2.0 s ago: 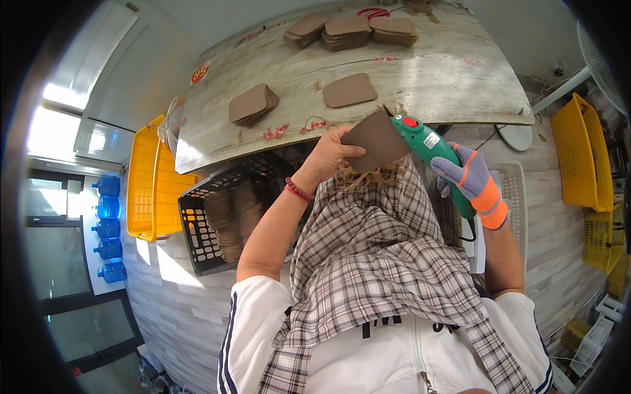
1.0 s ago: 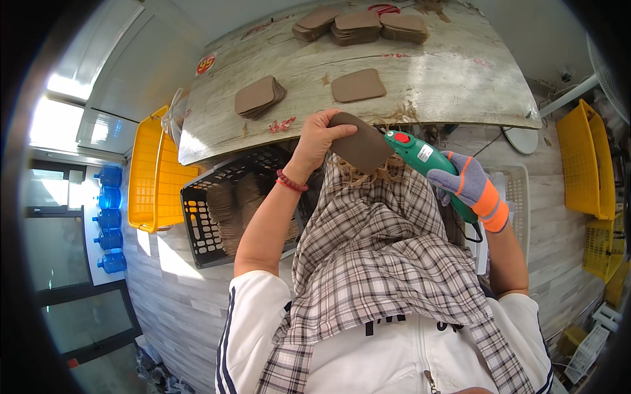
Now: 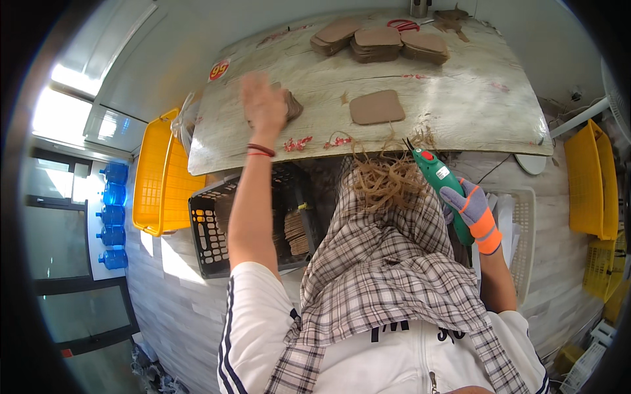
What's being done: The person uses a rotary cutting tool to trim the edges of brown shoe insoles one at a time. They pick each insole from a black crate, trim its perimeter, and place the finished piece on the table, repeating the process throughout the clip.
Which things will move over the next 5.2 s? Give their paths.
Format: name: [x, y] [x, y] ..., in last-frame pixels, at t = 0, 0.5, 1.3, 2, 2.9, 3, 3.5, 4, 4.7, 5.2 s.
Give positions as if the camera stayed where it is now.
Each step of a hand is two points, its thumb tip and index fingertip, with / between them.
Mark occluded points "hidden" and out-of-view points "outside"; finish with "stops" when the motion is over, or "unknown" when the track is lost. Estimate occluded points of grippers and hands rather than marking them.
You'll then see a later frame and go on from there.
green electric cutter: [441, 179] [448, 180] [450, 167] [468, 161] [453, 177] [451, 180] [440, 187] [424, 182] [435, 172] [447, 176]
brown rounded pad: [317, 141] [264, 103] [264, 103] [264, 103] [264, 103] [264, 103] [264, 103] [264, 103] hidden hidden
brown rounded pad: [377, 107] [374, 109] [393, 100] [407, 129] [386, 159] [378, 158] [375, 166] [372, 186] [270, 107] [270, 107]
left hand: [283, 93]/[266, 76] [366, 121]/[356, 110] [399, 115]/[389, 105] [402, 143]/[398, 129] [374, 156]/[375, 142] [367, 150]/[365, 138] [368, 148]/[369, 141] [374, 165]/[377, 159] [247, 95]/[243, 90] [296, 41]/[288, 40]
right hand: [442, 189]/[443, 188] [447, 188]/[450, 185] [448, 177]/[448, 172] [465, 172]/[465, 169] [454, 191]/[455, 187] [454, 194]/[454, 190] [441, 200]/[441, 193] [426, 196]/[427, 187] [436, 181]/[437, 177] [447, 184]/[447, 180]

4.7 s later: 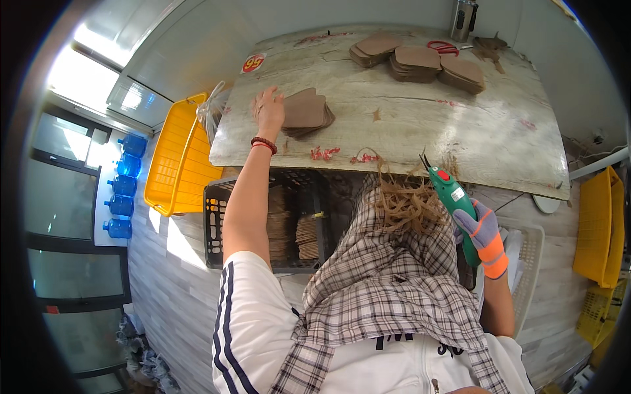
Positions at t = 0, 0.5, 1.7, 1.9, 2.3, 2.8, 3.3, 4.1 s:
green electric cutter: [456, 202] [466, 207] [467, 219] [466, 219] [472, 210] [472, 208] [485, 200] [471, 223]
stack of brown pads: [374, 49] [374, 49] [442, 151] [419, 170] stops
brown rounded pad: hidden hidden [420, 130] [420, 133] [402, 124] [419, 134] [437, 162] [417, 197]
left hand: [280, 94]/[277, 88] [337, 46]/[327, 44] [412, 140]/[403, 112] [414, 138]/[406, 116] [401, 130]/[394, 120] [422, 148]/[410, 127] [436, 177]/[429, 155] [401, 203]/[416, 180]
right hand: [456, 212]/[456, 207] [465, 215]/[466, 211] [466, 229]/[469, 224] [465, 228]/[468, 222] [469, 219]/[471, 214] [468, 219]/[468, 214] [479, 213]/[479, 209] [469, 237]/[470, 224]

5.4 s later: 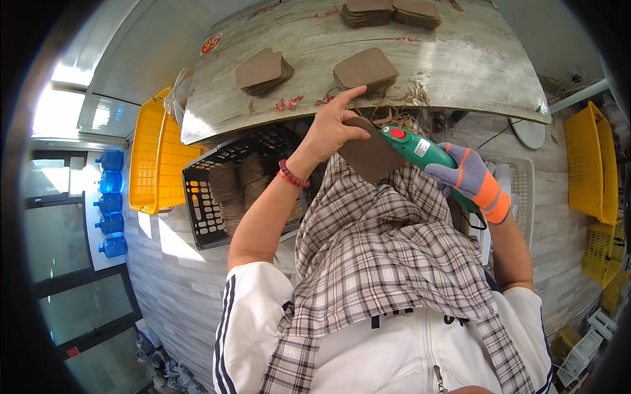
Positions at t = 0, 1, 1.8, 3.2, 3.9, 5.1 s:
green electric cutter: [424, 156] [437, 152] [449, 127] [470, 143] [449, 143] [435, 140]
brown rounded pad: [371, 151] [261, 61] [261, 61] [261, 61] [261, 61] hidden
brown rounded pad: [366, 68] [366, 68] [376, 41] [397, 98] [369, 113] [253, 61]
left hand: [366, 136]/[365, 91] [353, 81]/[341, 60] [374, 57]/[367, 47] [378, 110]/[384, 89] [358, 105]/[353, 94] [240, 59]/[234, 55]
right hand: [427, 169]/[427, 161] [438, 161]/[439, 155] [447, 137]/[448, 134] [469, 155]/[468, 148] [450, 157]/[450, 151] [435, 149]/[437, 146]

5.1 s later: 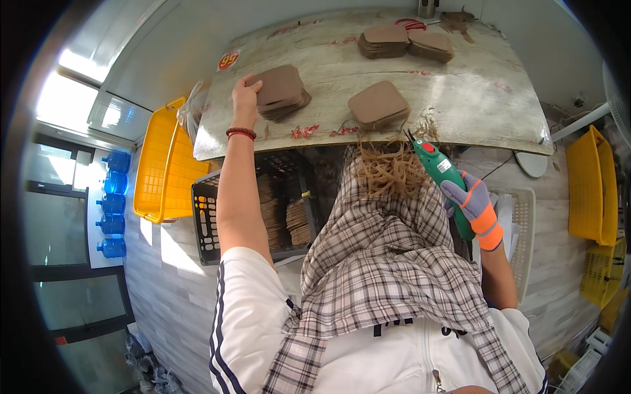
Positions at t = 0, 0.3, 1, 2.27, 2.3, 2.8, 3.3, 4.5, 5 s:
green electric cutter: [444, 174] [448, 177] [456, 162] [473, 167] [472, 168] [455, 165] [443, 173] [431, 179] [416, 170]
brown rounded pad: [378, 101] [378, 101] [383, 82] [404, 123] [403, 125] [400, 149] [364, 146] [373, 164] [367, 176]
left hand: [261, 80]/[255, 75] [361, 108]/[349, 86] [385, 97]/[378, 85] [393, 136]/[395, 117] [391, 136]/[394, 117] [385, 157]/[393, 137] [354, 137]/[351, 126] [372, 151]/[372, 140] [365, 156]/[368, 139]
right hand: [443, 183]/[445, 180] [447, 184]/[449, 182] [454, 172]/[456, 168] [471, 177]/[471, 172] [471, 179]/[471, 174] [455, 180]/[456, 174] [445, 186]/[443, 181] [432, 194]/[433, 185] [418, 182]/[418, 175]

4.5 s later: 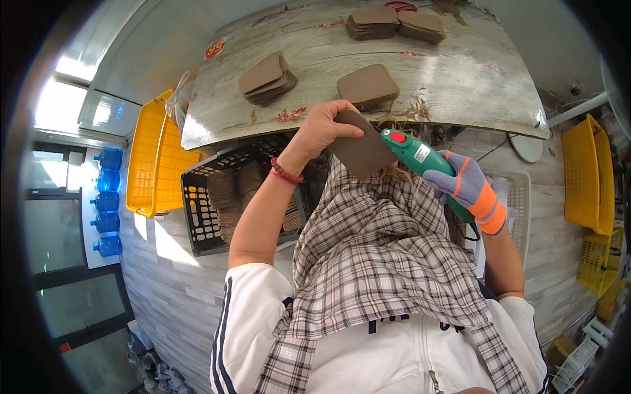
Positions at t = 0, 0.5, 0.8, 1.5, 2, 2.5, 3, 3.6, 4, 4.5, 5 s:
green electric cutter: [423, 161] [407, 151] [432, 153] [443, 158] [448, 145] [455, 143] [468, 139] [453, 158] [443, 154] [440, 160] [429, 166]
brown rounded pad: [361, 145] [355, 158] [253, 69] [261, 71] stops
brown rounded pad: [368, 84] [368, 84] [368, 84] [378, 81] [387, 69] [407, 80] [415, 108] [397, 135] [384, 140] [363, 134] [374, 149]
left hand: [361, 133]/[361, 121] [353, 138]/[356, 121] [241, 67]/[234, 60] [360, 92]/[348, 74] [378, 83]/[364, 72] [404, 98]/[390, 79] [405, 124]/[400, 101] [381, 148]/[391, 122] [369, 142]/[371, 120] [352, 123]/[352, 112] [368, 137]/[371, 115]
right hand: [425, 176]/[426, 167] [410, 164]/[410, 157] [432, 163]/[432, 160] [443, 167]/[443, 165] [445, 155]/[447, 156] [452, 152]/[452, 151] [467, 148]/[466, 148] [452, 171]/[454, 165] [443, 167]/[445, 164] [441, 172]/[442, 171] [430, 179]/[431, 172]

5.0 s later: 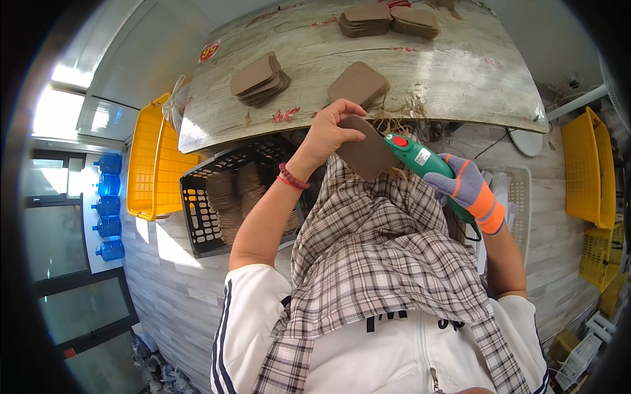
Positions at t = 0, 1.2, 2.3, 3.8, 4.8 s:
green electric cutter: [425, 164] [435, 154] [445, 136] [443, 148] [421, 159]
brown rounded pad: [367, 148] [253, 72] stops
brown rounded pad: [358, 83] [358, 83] [385, 63] [382, 136] [360, 149]
left hand: [362, 136]/[364, 114] [354, 95]/[335, 76] [385, 79]/[372, 67] [368, 143]/[374, 121] [362, 134]/[363, 122]
right hand: [426, 177]/[427, 169] [435, 162]/[437, 160] [443, 146]/[442, 144] [444, 162]/[444, 157] [422, 172]/[426, 167]

